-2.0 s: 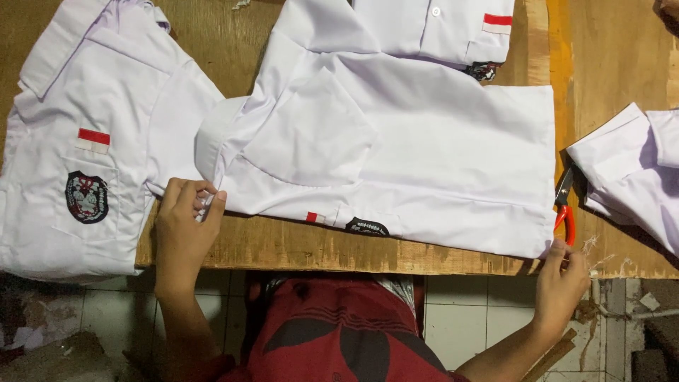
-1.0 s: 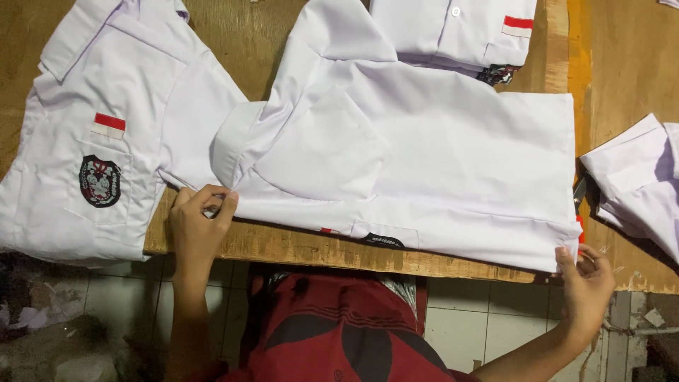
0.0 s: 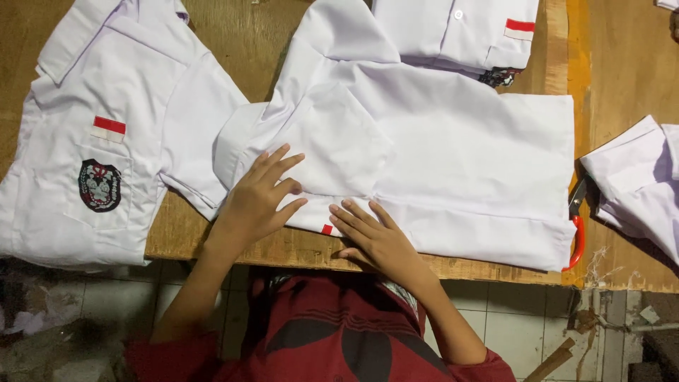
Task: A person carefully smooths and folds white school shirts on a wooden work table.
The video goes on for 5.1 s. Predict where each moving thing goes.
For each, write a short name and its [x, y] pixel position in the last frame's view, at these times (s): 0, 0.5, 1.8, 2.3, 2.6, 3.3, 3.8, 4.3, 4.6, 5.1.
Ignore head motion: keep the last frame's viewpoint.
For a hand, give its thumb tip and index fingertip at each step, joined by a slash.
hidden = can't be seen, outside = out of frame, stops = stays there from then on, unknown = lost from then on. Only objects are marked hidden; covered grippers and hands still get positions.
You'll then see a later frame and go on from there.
left hand: [305, 200]/[295, 193] [307, 189]/[295, 189] [302, 206]/[299, 201] [310, 192]/[300, 187] [311, 191]/[295, 187] [295, 211]/[290, 218] [241, 198]/[236, 191] [233, 187]/[216, 186] stops
right hand: [336, 257]/[330, 218] [336, 255]/[329, 218] [343, 241]/[335, 224] [342, 240]/[335, 225] [338, 221]/[329, 206] [331, 204]/[325, 186] [299, 225]/[295, 206] [267, 250]/[280, 246] [244, 244]/[245, 205] [254, 266]/[244, 259]

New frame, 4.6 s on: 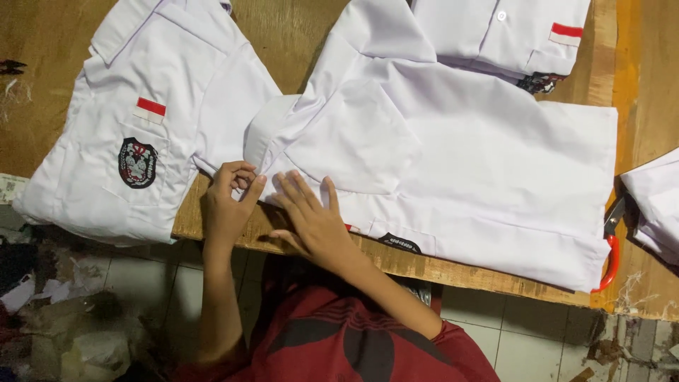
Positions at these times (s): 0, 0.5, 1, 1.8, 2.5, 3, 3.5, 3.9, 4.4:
white school shirt: [424, 157] [424, 157] [421, 156] [421, 164] [421, 164] [411, 176] [409, 172] [383, 163] [435, 176]
left hand: [263, 175]/[248, 172] [259, 176]/[248, 171] [256, 176]/[249, 178] [271, 200]/[267, 191] [247, 191]/[237, 203] [254, 197]/[223, 213] [229, 206]/[225, 196] [215, 161]/[206, 169] [347, 150]/[352, 145]
right hand: [269, 232]/[273, 194] [277, 255]/[268, 247] [276, 269]/[267, 267] [521, 245]/[526, 225] [585, 261]/[586, 275] [571, 276]/[577, 293] [570, 278]/[599, 272] [671, 325]/[665, 311] [572, 246]/[578, 237]

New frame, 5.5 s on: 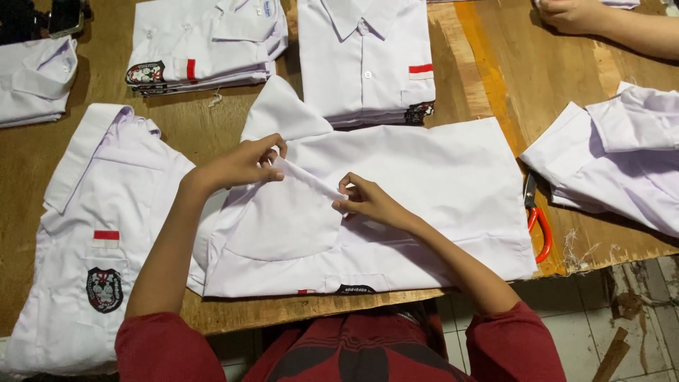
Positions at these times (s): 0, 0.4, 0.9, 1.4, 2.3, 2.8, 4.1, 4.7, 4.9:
white school shirt: [366, 210] [365, 209] [360, 204] [356, 205] [355, 204] [353, 206] [357, 209] stops
left hand: [281, 177]/[281, 157] [276, 178]/[277, 171] [258, 219]/[267, 212] [236, 270]/[258, 263] [291, 251]/[291, 218] [258, 251]/[263, 225] [245, 233]/[244, 222] [248, 221]/[246, 216] [246, 217]/[251, 211]
right hand: [335, 207]/[342, 197] [336, 221]/[334, 196] [333, 233]/[324, 221] [330, 264]/[305, 254] [295, 292]/[286, 254] [311, 281]/[298, 255] [255, 220]/[251, 203] [286, 266]/[257, 254] [286, 276]/[260, 266]

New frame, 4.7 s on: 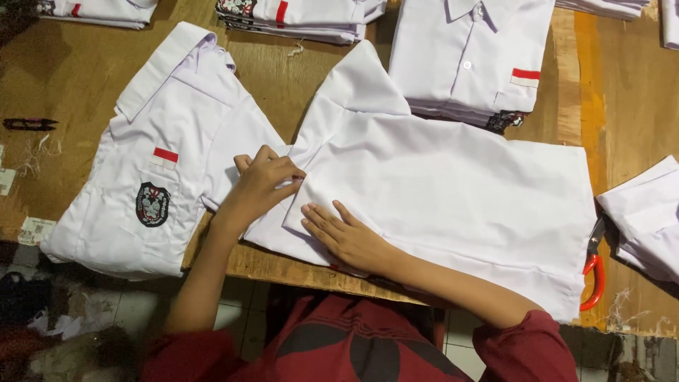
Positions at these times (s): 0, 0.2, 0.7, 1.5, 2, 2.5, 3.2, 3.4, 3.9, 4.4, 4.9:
white school shirt: [419, 206] [419, 202] [420, 203] [420, 201] [417, 200] [417, 201] [413, 200] [415, 201] [414, 203] [403, 209] [398, 210]
left hand: [302, 186]/[301, 179] [302, 181]/[308, 176] [304, 180]/[306, 177] [303, 182]/[304, 180] [343, 210]/[358, 184] [340, 212]/[349, 184] [344, 217]/[357, 194] [303, 207]/[311, 185] [268, 234]/[242, 225] [240, 231]/[221, 212] [334, 81]/[312, 83]
right hand: [326, 240]/[303, 220] [324, 250]/[302, 232] [315, 260]/[301, 237] [322, 261]/[305, 229] [327, 260]/[316, 232] [364, 207]/[360, 200] [540, 204]/[534, 217] [612, 282]/[668, 282] [565, 300]/[583, 308] [554, 308]/[566, 320] [573, 148]/[586, 174]

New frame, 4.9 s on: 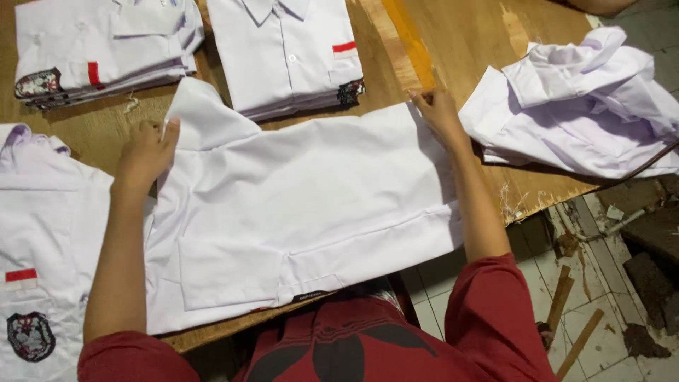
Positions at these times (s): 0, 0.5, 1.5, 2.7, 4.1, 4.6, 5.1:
left hand: [174, 120]/[158, 130] [166, 117]/[157, 135] [159, 130]/[141, 110] [213, 180]/[202, 162] [268, 183]/[270, 151] [258, 173]/[264, 146] [171, 159]/[169, 139]
right hand: [411, 92]/[428, 108] [422, 87]/[434, 93] [435, 114]/[436, 105] [420, 144]/[424, 124] [335, 152]/[339, 150] [387, 98]/[388, 75] [381, 132]/[386, 119]

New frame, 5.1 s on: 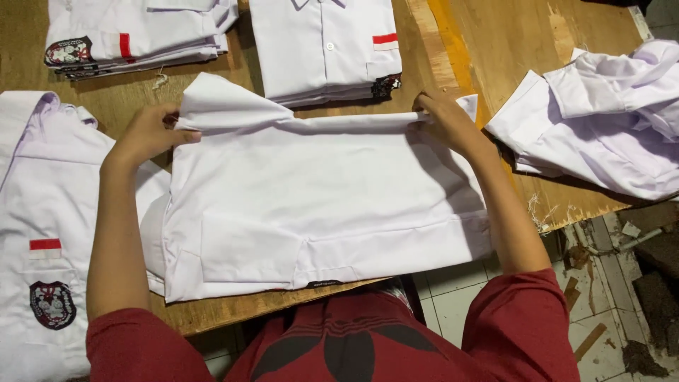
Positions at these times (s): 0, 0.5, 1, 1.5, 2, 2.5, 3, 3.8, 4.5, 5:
white school shirt: [324, 198] [325, 213] [332, 212] [326, 214] [325, 214] [322, 214] [330, 202] [333, 178] stops
left hand: [198, 139]/[196, 118] [156, 191]/[179, 191] [194, 207]/[197, 206] [213, 237]/[229, 229] [159, 197]/[199, 170] [171, 155]/[186, 155] [214, 139]/[197, 158] [190, 140]/[194, 129] [198, 146]/[204, 132] [177, 141]/[205, 132]
right hand: [412, 129]/[419, 116] [452, 172]/[441, 165] [456, 186]/[441, 173] [463, 196]/[438, 179] [473, 188]/[461, 174] [467, 182]/[458, 165] [435, 128]/[459, 132] [381, 154]/[368, 138] [400, 159]/[375, 143] [420, 152]/[406, 133]

